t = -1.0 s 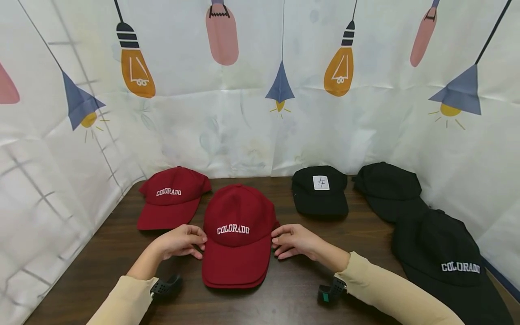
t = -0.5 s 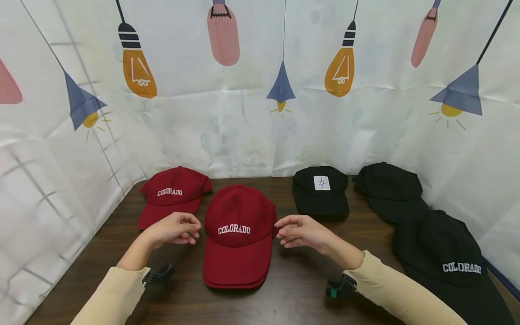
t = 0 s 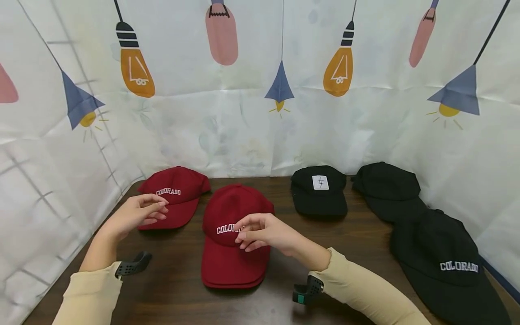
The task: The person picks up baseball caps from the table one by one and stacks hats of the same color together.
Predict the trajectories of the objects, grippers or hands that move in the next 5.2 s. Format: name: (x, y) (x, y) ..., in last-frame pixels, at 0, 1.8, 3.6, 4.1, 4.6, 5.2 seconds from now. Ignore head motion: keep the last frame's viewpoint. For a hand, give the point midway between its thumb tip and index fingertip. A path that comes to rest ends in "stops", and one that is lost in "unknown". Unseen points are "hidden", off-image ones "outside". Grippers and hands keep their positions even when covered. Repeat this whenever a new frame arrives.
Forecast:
red Colorado cap: (172, 195) (172, 195) (168, 186) (161, 173) (171, 164) (185, 154)
left hand: (155, 206) (126, 209) (124, 206) (115, 196) (122, 185) (136, 175)
right hand: (228, 236) (171, 227) (173, 216) (170, 204) (182, 198) (201, 186)

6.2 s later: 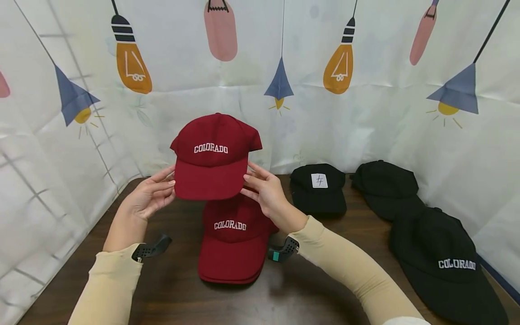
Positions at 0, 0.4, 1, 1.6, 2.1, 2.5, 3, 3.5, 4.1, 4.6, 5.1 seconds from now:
red Colorado cap: (213, 155) (225, 160) (235, 166) (241, 172) (242, 176) (242, 179) (243, 184) (243, 191) (240, 199) (240, 203) (237, 209)
left hand: (163, 175) (176, 178) (188, 183) (194, 187) (196, 188) (197, 191) (197, 193) (198, 199) (193, 209) (194, 214) (191, 220)
right hand: (238, 168) (249, 174) (260, 182) (264, 189) (264, 194) (265, 197) (266, 204) (266, 212) (263, 218) (263, 224) (259, 230)

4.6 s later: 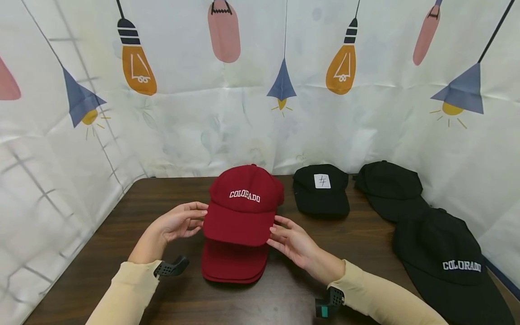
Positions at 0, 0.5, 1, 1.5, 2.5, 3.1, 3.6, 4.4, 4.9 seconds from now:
red Colorado cap: (243, 203) (240, 209) (239, 216) (237, 218) (237, 219) (237, 224) stops
left hand: (197, 213) (195, 220) (192, 228) (195, 227) (196, 230) (196, 235) (196, 239) (183, 212) (220, 186)
right hand: (266, 224) (261, 230) (260, 234) (259, 234) (261, 233) (260, 235) (259, 235) (280, 228) (310, 211)

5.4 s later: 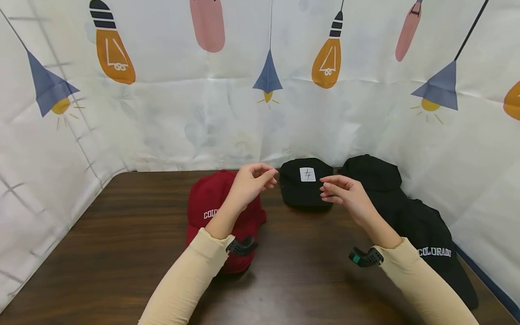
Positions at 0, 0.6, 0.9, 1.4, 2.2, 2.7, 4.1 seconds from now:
left hand: (268, 174) (283, 173) (279, 177) (271, 184) (272, 185) (273, 187) (280, 194)
right hand: (316, 184) (323, 178) (324, 181) (324, 183) (325, 183) (324, 184) (332, 184)

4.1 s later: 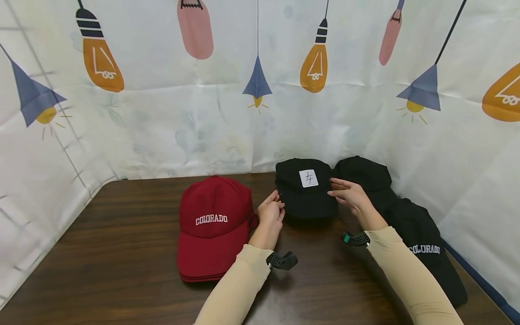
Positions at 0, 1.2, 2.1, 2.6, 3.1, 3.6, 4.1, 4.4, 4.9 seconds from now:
black cap with white label: (307, 189) (307, 198) (304, 207) (302, 215) (302, 222) (302, 227) stops
left hand: (273, 198) (271, 206) (267, 216) (265, 225) (265, 233) (263, 238) stops
right hand: (324, 186) (327, 196) (324, 204) (322, 211) (322, 218) (321, 223) stops

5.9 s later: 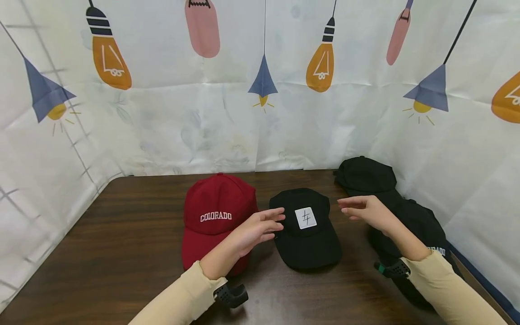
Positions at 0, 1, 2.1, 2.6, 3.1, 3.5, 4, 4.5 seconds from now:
black Colorado cap: (422, 233) (422, 233) (422, 233) (422, 233) (422, 233) (426, 252) (426, 248) (422, 240)
left hand: (275, 219) (335, 231) (369, 243) (370, 253) (371, 254) (373, 253) (378, 250) (377, 243)
right hand: (335, 208) (385, 198) unknown

